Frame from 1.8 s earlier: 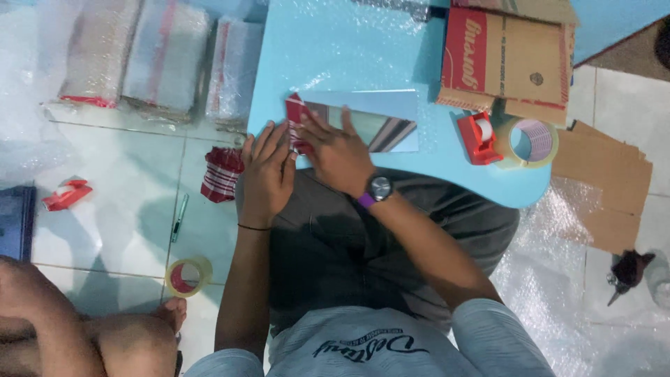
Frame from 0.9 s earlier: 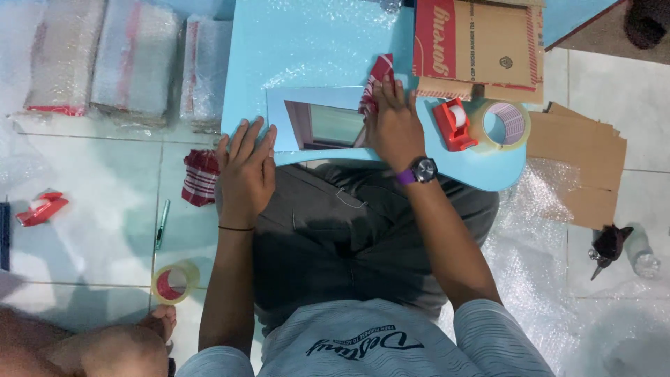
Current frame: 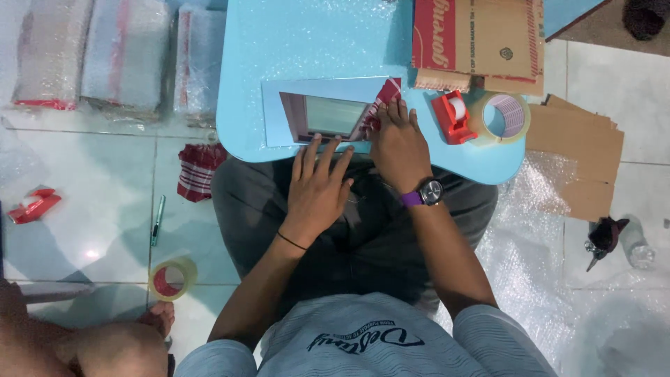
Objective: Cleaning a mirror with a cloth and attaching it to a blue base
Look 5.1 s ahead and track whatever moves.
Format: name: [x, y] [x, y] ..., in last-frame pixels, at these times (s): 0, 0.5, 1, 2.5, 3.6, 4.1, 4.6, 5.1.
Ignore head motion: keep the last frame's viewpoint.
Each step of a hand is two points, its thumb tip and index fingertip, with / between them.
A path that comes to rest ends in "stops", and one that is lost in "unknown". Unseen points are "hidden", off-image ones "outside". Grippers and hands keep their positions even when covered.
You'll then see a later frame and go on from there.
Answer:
red checked cloth: [383, 105] [376, 80] [291, 131] [375, 123] [265, 121] [262, 109] [260, 121] [301, 153]
left hand: [350, 179]/[353, 150] [279, 159]/[262, 138] [260, 144]/[254, 135] [268, 147]/[266, 139] [263, 149]/[261, 151] [260, 148]/[260, 146] [261, 154]/[254, 147] [259, 147]/[254, 132]
right hand: [371, 131]/[380, 106] [371, 109]/[375, 82] [294, 163]/[292, 136] [361, 155]/[365, 131] [272, 150]/[263, 125] [269, 139]/[260, 113] [267, 153]/[259, 126] [308, 185]/[298, 159]

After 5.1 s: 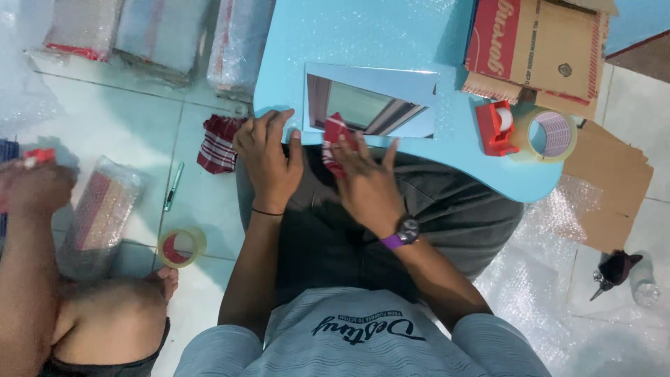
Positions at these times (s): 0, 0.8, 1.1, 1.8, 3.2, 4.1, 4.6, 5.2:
red checked cloth: [336, 140] [343, 97] [377, 98] [307, 65] [343, 65] [386, 87] [462, 114] [473, 139]
rectangular mirror with blue back: [371, 101] [370, 99] [371, 99] [371, 98] [373, 100] [370, 99] [370, 99] [357, 101]
left hand: [295, 128]/[293, 111] [308, 128]/[302, 111] [307, 128]/[302, 112] [306, 126]/[301, 118] [309, 128]/[304, 120] [307, 129]/[301, 119] [304, 130]/[297, 114] [288, 123]/[284, 112]
right hand: [338, 174]/[332, 145] [335, 131]/[339, 105] [367, 130]/[370, 106] [305, 98]/[305, 76] [340, 103]/[334, 69] [374, 123]/[379, 96] [462, 142]/[463, 113] [417, 125]/[423, 108]

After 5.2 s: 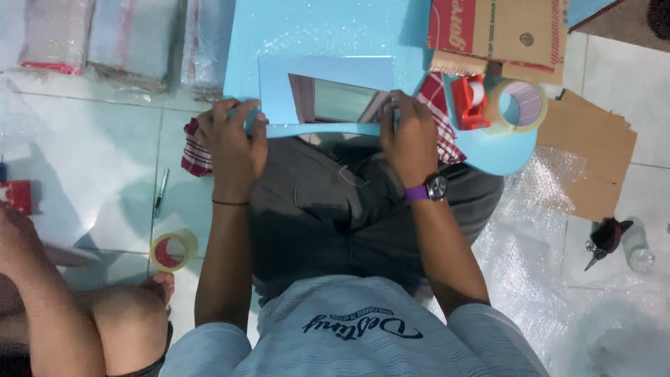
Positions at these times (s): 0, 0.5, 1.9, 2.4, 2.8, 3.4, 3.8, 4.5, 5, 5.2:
rectangular mirror with blue back: [326, 90] [326, 91] [325, 44] [326, 43] [325, 31] [326, 25] [319, 53] [312, 70] stops
left hand: [261, 118]/[256, 108] [256, 110]/[257, 101] [234, 80]/[242, 60] [235, 68]/[232, 42] [239, 67]/[230, 34] [217, 64]/[240, 50] [228, 72]/[233, 47] [238, 96]/[240, 68] [252, 99]/[248, 70] [255, 100]/[248, 71]
right hand: [387, 108]/[391, 91] [394, 86]/[394, 88] [414, 61]/[405, 37] [412, 56]/[399, 47] [412, 56]/[407, 33] [433, 56]/[411, 43] [414, 65]/[399, 59] [388, 98]/[386, 77] [384, 104]/[378, 83] [382, 105]/[381, 84]

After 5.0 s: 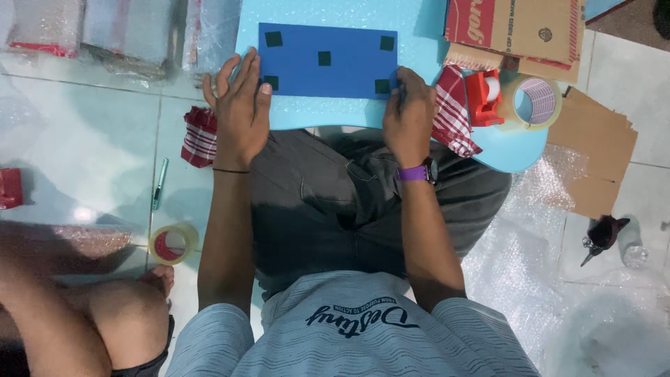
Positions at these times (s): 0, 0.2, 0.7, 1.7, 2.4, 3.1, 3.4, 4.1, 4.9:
rectangular mirror with blue back: [327, 61] [326, 62] [332, 77] stops
clear bubble wrap sheet: [327, 106] [327, 106] [327, 106] [335, 111] [338, 111] [337, 108] [332, 108] [341, 109] [332, 109]
left hand: [265, 86]/[259, 55] [268, 88]/[259, 56] [291, 110]/[269, 69] [312, 109]/[312, 93] [331, 144]/[335, 111] [320, 137]/[313, 103] [305, 138]/[284, 92] [372, 158]/[371, 121] [469, 126]/[495, 69]
right hand: [399, 95]/[394, 73] [396, 96]/[396, 75] [384, 102]/[389, 79] [365, 113]/[366, 112] [378, 113]/[371, 106] [386, 129]/[393, 103] [388, 131]/[395, 103] [502, 135]/[498, 120] [492, 116]/[483, 122]

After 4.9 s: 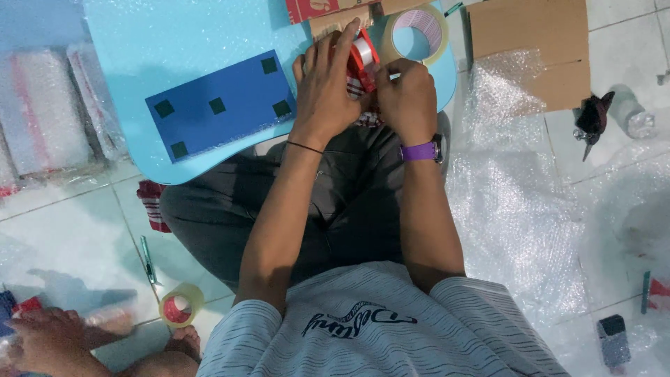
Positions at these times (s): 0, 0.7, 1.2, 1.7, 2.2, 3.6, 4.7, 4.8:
red tape dispenser: [362, 61] [372, 71] [373, 72] [371, 71] [370, 69] [363, 71] stops
strip of clear tape: hidden [389, 95] [384, 97] [383, 97] [394, 104] [264, 151] [223, 130] [224, 129]
left hand: [372, 87]/[354, 26] [376, 98]/[373, 42] [381, 95]/[371, 43] [383, 95]/[369, 43] [379, 106]/[368, 37] [247, 169]/[237, 150] [216, 134]/[213, 129] [213, 132]/[214, 125]
right hand: [380, 70]/[379, 79] [393, 94]/[395, 110] [383, 94]/[393, 114] [380, 94]/[389, 111] [398, 103]/[401, 118] [284, 148]/[287, 144] [228, 132]/[226, 121] [230, 130]/[228, 118]

